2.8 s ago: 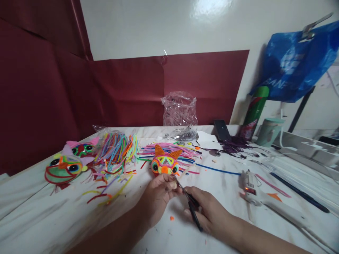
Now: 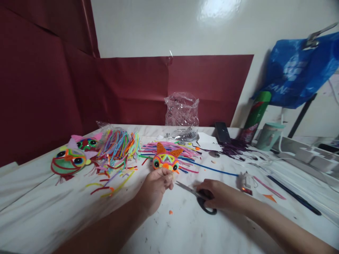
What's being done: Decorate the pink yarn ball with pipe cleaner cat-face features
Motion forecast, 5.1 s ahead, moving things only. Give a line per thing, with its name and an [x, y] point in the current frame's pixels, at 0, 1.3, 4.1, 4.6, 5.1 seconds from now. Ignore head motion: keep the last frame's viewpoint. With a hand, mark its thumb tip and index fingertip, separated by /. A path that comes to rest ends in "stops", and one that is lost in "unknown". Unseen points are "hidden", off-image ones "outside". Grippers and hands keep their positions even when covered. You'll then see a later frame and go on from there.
black-handled scissors: [197, 194] hidden [207, 194] stops
white hot glue gun: [247, 188] [247, 188] hidden [222, 219] [224, 218]
small pale yellow pipe cleaner piece: [173, 181] [182, 189] [179, 183] stops
left hand: [174, 177]/[170, 178] [181, 188]/[178, 194] [180, 183]/[177, 187] stops
right hand: [209, 200]/[197, 195] [183, 180]/[185, 192] unknown

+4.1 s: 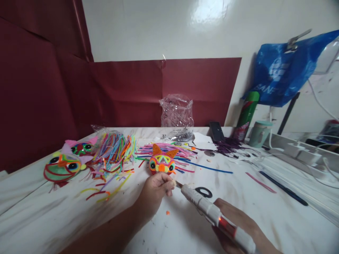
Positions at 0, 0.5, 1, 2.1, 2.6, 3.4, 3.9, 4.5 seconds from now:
white hot glue gun: hidden [215, 215] [217, 214] [253, 197] stops

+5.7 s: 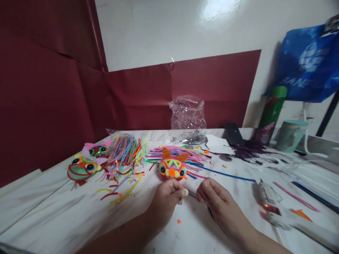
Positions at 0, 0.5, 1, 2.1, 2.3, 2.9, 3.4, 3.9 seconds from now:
small pale yellow pipe cleaner piece: [185, 192] [186, 191] [190, 194] [190, 198] [187, 194] [184, 189] [174, 180] hidden
left hand: [185, 191]/[182, 194] [185, 190]/[182, 195] [189, 192]/[187, 198] [189, 198]/[185, 201] [190, 194]/[185, 197] [185, 188]/[180, 192] [177, 179]/[172, 184] [189, 197]/[185, 199]
right hand: [202, 180]/[203, 197] [193, 187]/[196, 189] [192, 192]/[196, 193] [191, 195]/[192, 197] [196, 186]/[198, 191] [197, 187]/[197, 193] [193, 192]/[190, 196] [283, 202]/[276, 187]

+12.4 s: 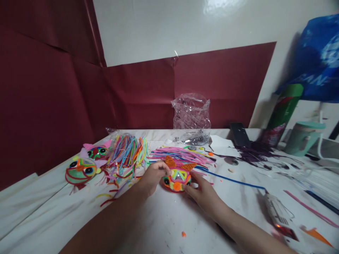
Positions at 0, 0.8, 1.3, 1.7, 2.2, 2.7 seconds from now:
left hand: [171, 173]/[169, 173] [172, 172]/[171, 176] [173, 175]/[169, 172] [177, 176]/[177, 169] [178, 177]/[175, 164] [178, 181]/[177, 168]
right hand: [183, 184]/[184, 174] [184, 184]/[185, 173] [184, 185]/[185, 177] [183, 176]/[186, 174] [183, 178]/[185, 174] [184, 181]/[188, 175]

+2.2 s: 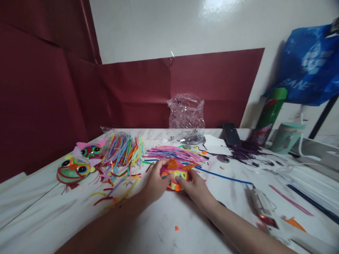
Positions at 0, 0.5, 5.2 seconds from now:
white hot glue gun: [274, 224] [274, 224] [268, 192]
right hand: [177, 175]/[180, 171] [179, 178]/[182, 172] [272, 195]/[267, 190]

